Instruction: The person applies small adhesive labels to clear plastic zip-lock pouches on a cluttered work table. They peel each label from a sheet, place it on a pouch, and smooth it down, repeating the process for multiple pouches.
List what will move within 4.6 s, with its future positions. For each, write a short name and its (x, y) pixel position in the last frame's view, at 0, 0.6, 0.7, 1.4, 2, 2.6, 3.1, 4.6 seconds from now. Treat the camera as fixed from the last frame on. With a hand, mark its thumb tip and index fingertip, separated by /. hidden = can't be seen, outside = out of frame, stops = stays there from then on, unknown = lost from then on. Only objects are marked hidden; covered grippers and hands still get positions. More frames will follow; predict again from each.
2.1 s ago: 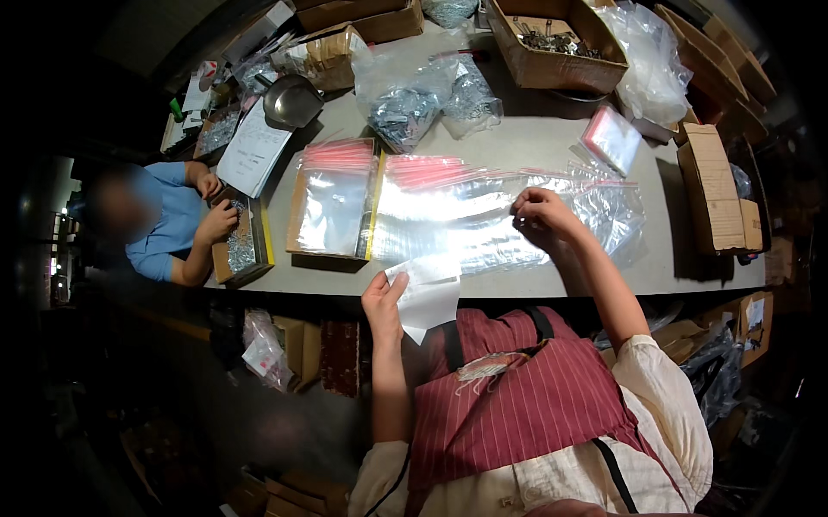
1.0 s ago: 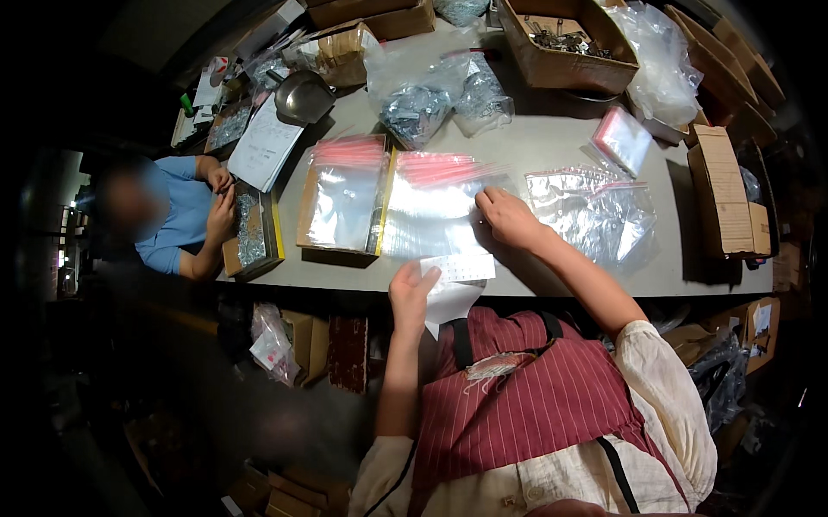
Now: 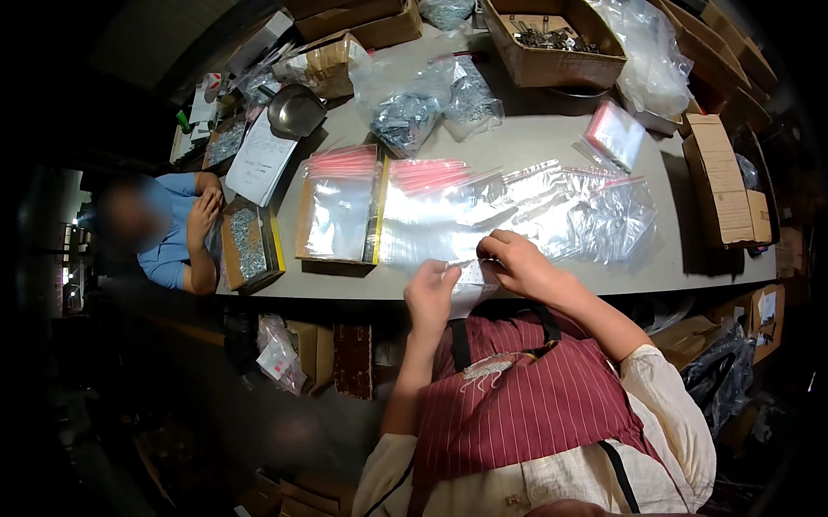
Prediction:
white label sheet: (470, 283) (449, 289) (448, 290) (436, 287) (437, 294) (466, 285) stops
clear zip-lock pouch: hidden (476, 221) (477, 222) (538, 202) hidden hidden hidden hidden
clear zip-lock pouch: hidden hidden hidden (447, 226) (513, 209) (530, 205) (530, 200) hidden
left hand: (454, 271)/(447, 273) (424, 279)/(420, 278) (423, 279)/(419, 278) (410, 278)/(408, 280) (410, 284)/(410, 281) (440, 272)/(434, 271) (452, 270)/(450, 274) (437, 271)/(435, 272)
right hand: (490, 266)/(485, 252) (495, 230)/(497, 221) (498, 223)/(500, 214) (465, 226)/(462, 212) (533, 209)/(521, 192) (546, 191)/(557, 175) (474, 270)/(471, 259) (486, 226)/(484, 215)

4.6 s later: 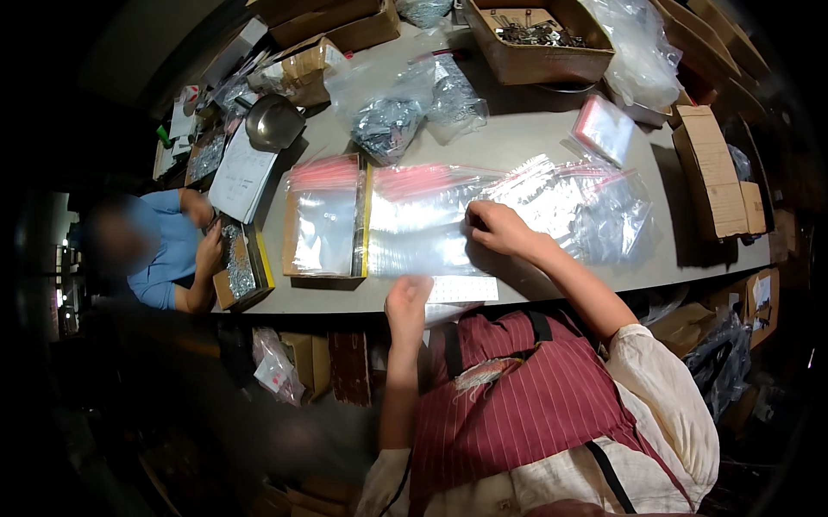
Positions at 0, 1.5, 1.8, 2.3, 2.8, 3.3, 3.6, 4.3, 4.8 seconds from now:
white label sheet: (461, 292) (505, 303) (518, 296) (499, 286) (484, 287) (460, 297) (454, 295) (437, 297) (470, 288)
clear zip-lock pouch: (466, 222) (533, 200) (535, 194) (534, 192) (534, 192) (534, 192) (534, 192) hidden hidden
clear zip-lock pouch: hidden hidden (504, 226) (504, 226) (493, 228) (491, 233) (483, 231) (535, 204) (554, 199)
left hand: (428, 280)/(426, 281) (495, 273)/(489, 264) (515, 276)/(509, 265) (489, 261)/(488, 260) (453, 266)/(456, 270) (426, 282)/(429, 281) (417, 280)/(423, 281) (394, 287)/(403, 290) (445, 276)/(443, 275)
right hand: (475, 231)/(473, 219) (542, 196)/(561, 178) (542, 197)/(543, 190) (501, 265)/(504, 252) (512, 232)/(514, 226) (518, 233)/(518, 227) (499, 232)/(515, 223) (527, 230)/(524, 204) (481, 273)/(478, 257)

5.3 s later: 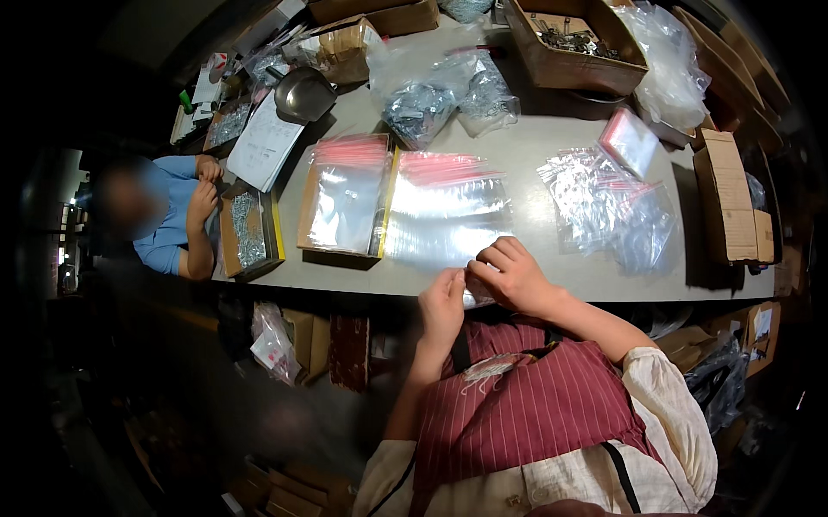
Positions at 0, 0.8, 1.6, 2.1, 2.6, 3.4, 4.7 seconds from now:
white label sheet: (475, 292) (461, 291) (475, 284) (543, 284) (494, 284) (509, 283) (512, 273)
bunch of clear zip-lock pouches: (611, 211) (611, 211) (611, 211) (623, 209) (612, 207) (570, 184) (352, 206)
clear zip-lock pouch: (479, 217) (567, 202) (589, 197) hidden hidden hidden hidden
left hand: (460, 272)/(461, 271) (425, 276)/(428, 274) (440, 270)/(444, 266) (526, 245)/(530, 246) (513, 244)/(530, 250) (528, 249)/(545, 256) (503, 218)/(515, 217)
right hand: (481, 279)/(479, 268) (570, 213)/(589, 208) (543, 212)/(547, 195) (665, 212)/(661, 197) (649, 217)/(662, 189) (588, 220)/(605, 170) (372, 148)/(364, 134)

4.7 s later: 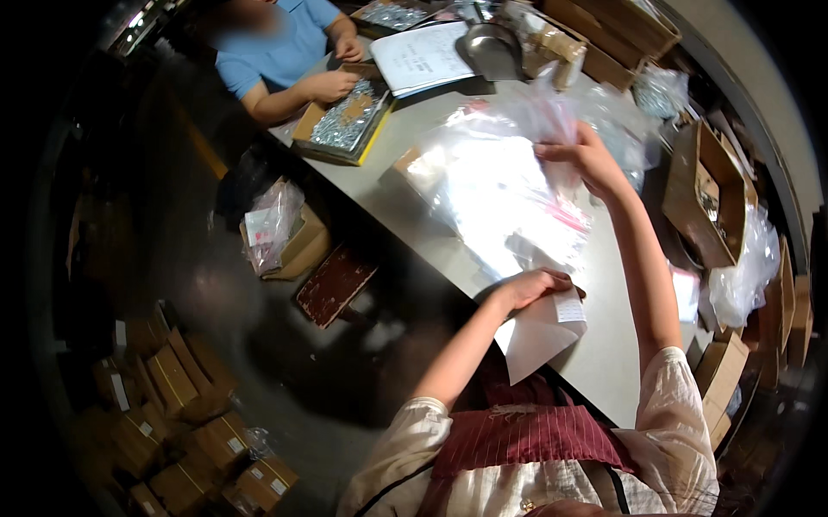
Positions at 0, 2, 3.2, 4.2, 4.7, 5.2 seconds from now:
white label sheet: (543, 330) (432, 361) (490, 296) (548, 315) (550, 319) (556, 320)
bunch of clear zip-lock pouches: (505, 187) hidden (477, 155) stops
left hand: (571, 284)/(578, 291) (420, 346)/(419, 348) (528, 249)/(520, 261) (577, 269)/(573, 262) (572, 292)/(572, 280) (560, 287)/(553, 285)
right hand: (542, 154)/(539, 135) (599, 270)/(608, 246) (555, 287)/(559, 253) (579, 321)/(592, 302) (571, 321)/(582, 299) (588, 310)/(592, 298)

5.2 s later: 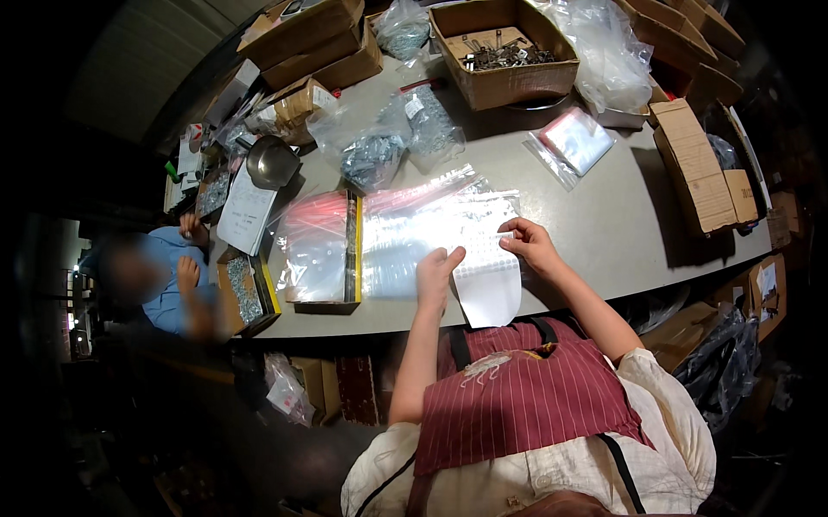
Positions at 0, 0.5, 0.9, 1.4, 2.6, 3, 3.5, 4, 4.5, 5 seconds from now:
white label sheet: (488, 278) (485, 285) (483, 288) (482, 290) (507, 310) (494, 296) (487, 286) (492, 285) (481, 295) (449, 303)
clear zip-lock pouch: (492, 217) (492, 217) (492, 217) (492, 217) (558, 224) (577, 227) (594, 222) stops
clear zip-lock pouch: hidden hidden hidden hidden (498, 228) (498, 228) (500, 214) (517, 208) (517, 208) (529, 220)
left hand: (463, 254)/(459, 258) (474, 259)/(470, 256) (468, 260)/(466, 252) (468, 259)/(465, 255) (495, 292)/(493, 285) (481, 279)/(476, 269) (464, 267)/(464, 260) (475, 261)/(474, 257) (456, 277)/(460, 280) (416, 290)/(421, 289)
right hand: (502, 244)/(499, 232) (489, 258)/(493, 247) (497, 256)/(502, 248) (499, 254)/(498, 245) (554, 225)/(564, 216) (552, 227)/(551, 217) (505, 226)/(496, 212) (498, 255)/(498, 245) (489, 260)/(483, 249) (532, 222)/(544, 212)

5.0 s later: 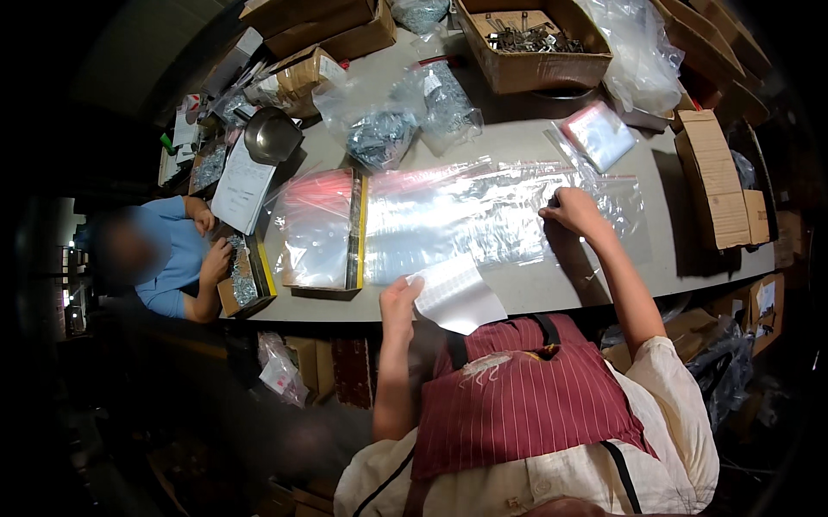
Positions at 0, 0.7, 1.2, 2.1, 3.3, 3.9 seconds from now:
white label sheet: (455, 293) (467, 291) (482, 279) (475, 304) (440, 301) (445, 299)
clear zip-lock pouch: (543, 212) (570, 217) hidden hidden hidden hidden
clear zip-lock pouch: hidden (474, 209) (515, 214) (510, 215) hidden hidden
clear zip-lock pouch: hidden hidden hidden (448, 217) (518, 218) (527, 216)
left hand: (421, 278)/(426, 277) (434, 276)/(436, 271) (449, 264)/(449, 268) (442, 278)/(448, 286) (395, 298)/(400, 302) (403, 295)/(409, 300)
right hand: (546, 214)/(558, 205) (513, 212)/(504, 195) (531, 203)/(542, 185) (467, 278)/(457, 267) (528, 211)/(537, 203) (500, 209)/(494, 196)

